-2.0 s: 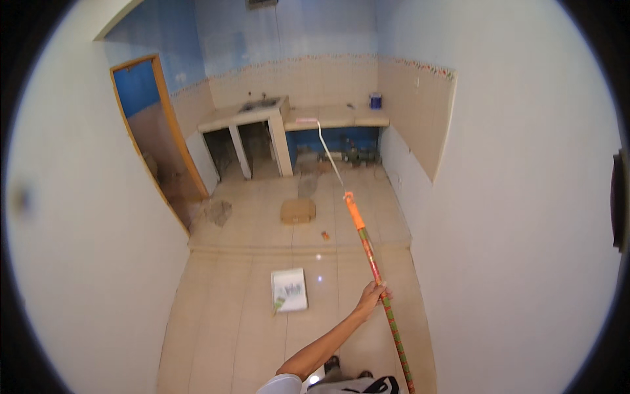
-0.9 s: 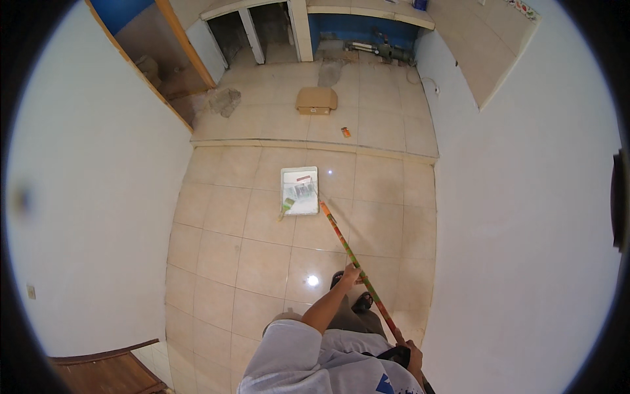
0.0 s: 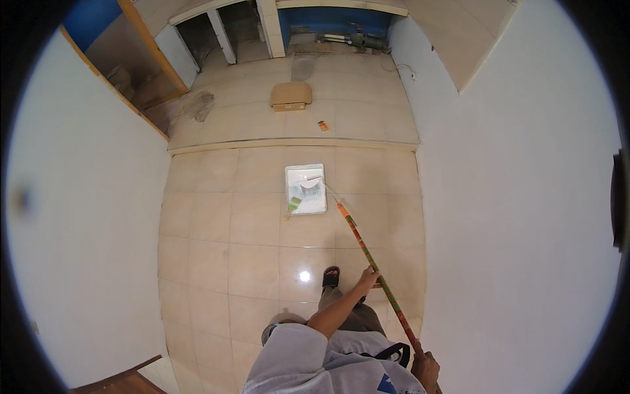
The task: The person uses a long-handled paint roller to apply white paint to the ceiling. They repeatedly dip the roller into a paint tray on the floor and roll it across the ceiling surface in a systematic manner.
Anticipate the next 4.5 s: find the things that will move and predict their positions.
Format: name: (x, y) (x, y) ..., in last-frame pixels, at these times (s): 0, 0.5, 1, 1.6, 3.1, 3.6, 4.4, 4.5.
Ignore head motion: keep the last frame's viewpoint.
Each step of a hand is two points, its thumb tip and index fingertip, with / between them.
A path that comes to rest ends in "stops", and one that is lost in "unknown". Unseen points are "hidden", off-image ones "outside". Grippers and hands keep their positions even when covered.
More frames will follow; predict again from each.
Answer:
paint roller on a long orange and green pole: (362, 246) (346, 247) (337, 252) (339, 253) (330, 262) stops
left hand: (381, 272)/(379, 270) (361, 270)/(361, 269) (347, 275)/(347, 274) (348, 280)/(349, 279) (334, 287)/(335, 286) stops
right hand: (416, 358)/(419, 342) (367, 354)/(373, 340) (349, 361)/(356, 347) (350, 363)/(356, 355) (327, 370)/(332, 361) (325, 371)/(328, 363) (337, 371)/(338, 367) (339, 368)/(340, 366)

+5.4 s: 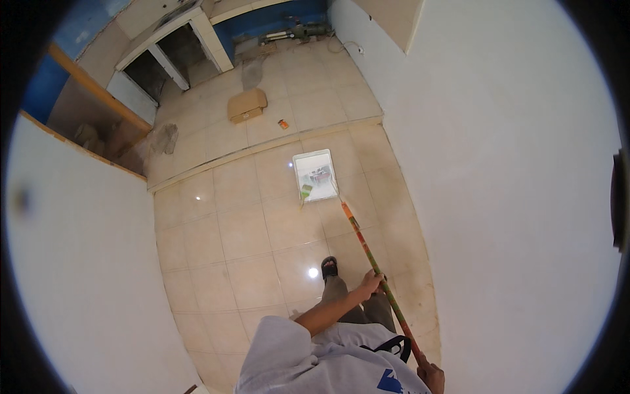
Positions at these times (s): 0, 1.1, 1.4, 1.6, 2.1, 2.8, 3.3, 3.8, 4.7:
left hand: (383, 276)/(382, 277) (540, 112)/(530, 103) unknown
right hand: (424, 376)/(425, 364) (486, 280)/(497, 257) (507, 267)/(520, 242) (516, 262)/(532, 236) (533, 240)/(542, 208) (554, 71)/(560, 42) unknown

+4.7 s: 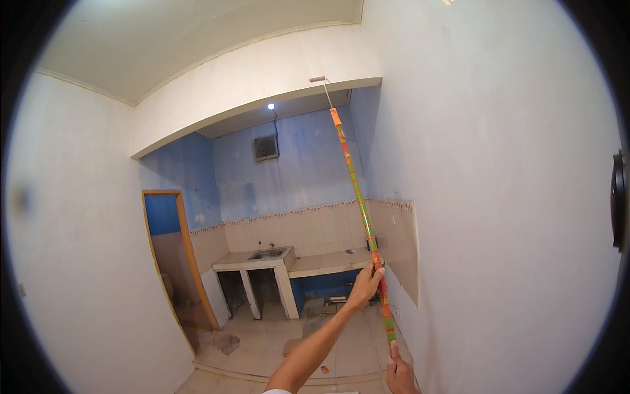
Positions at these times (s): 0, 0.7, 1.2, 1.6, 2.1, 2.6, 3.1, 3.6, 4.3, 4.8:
paint roller on a long orange and green pole: (357, 189) (363, 215) (352, 221) (353, 203) (352, 195) (355, 203) (355, 237) (352, 243) (353, 248) (359, 252)
left hand: (382, 270)/(381, 271) (384, 284)/(383, 274) (366, 279)/(371, 277) (364, 265)/(369, 267) (363, 267)/(367, 271) (366, 270)/(361, 256) (368, 290)/(365, 279) (365, 295)/(366, 289) (366, 304)/(364, 293) (372, 302)/(372, 298)
right hand: (392, 361)/(394, 344) (389, 358)/(395, 338) (372, 304)/(374, 287) (368, 275)/(367, 270) (366, 271)/(369, 252) (368, 302)/(372, 285) (372, 367)/(377, 353) (369, 380)/(376, 366) (368, 388)/(374, 375) (370, 392)/(377, 379)

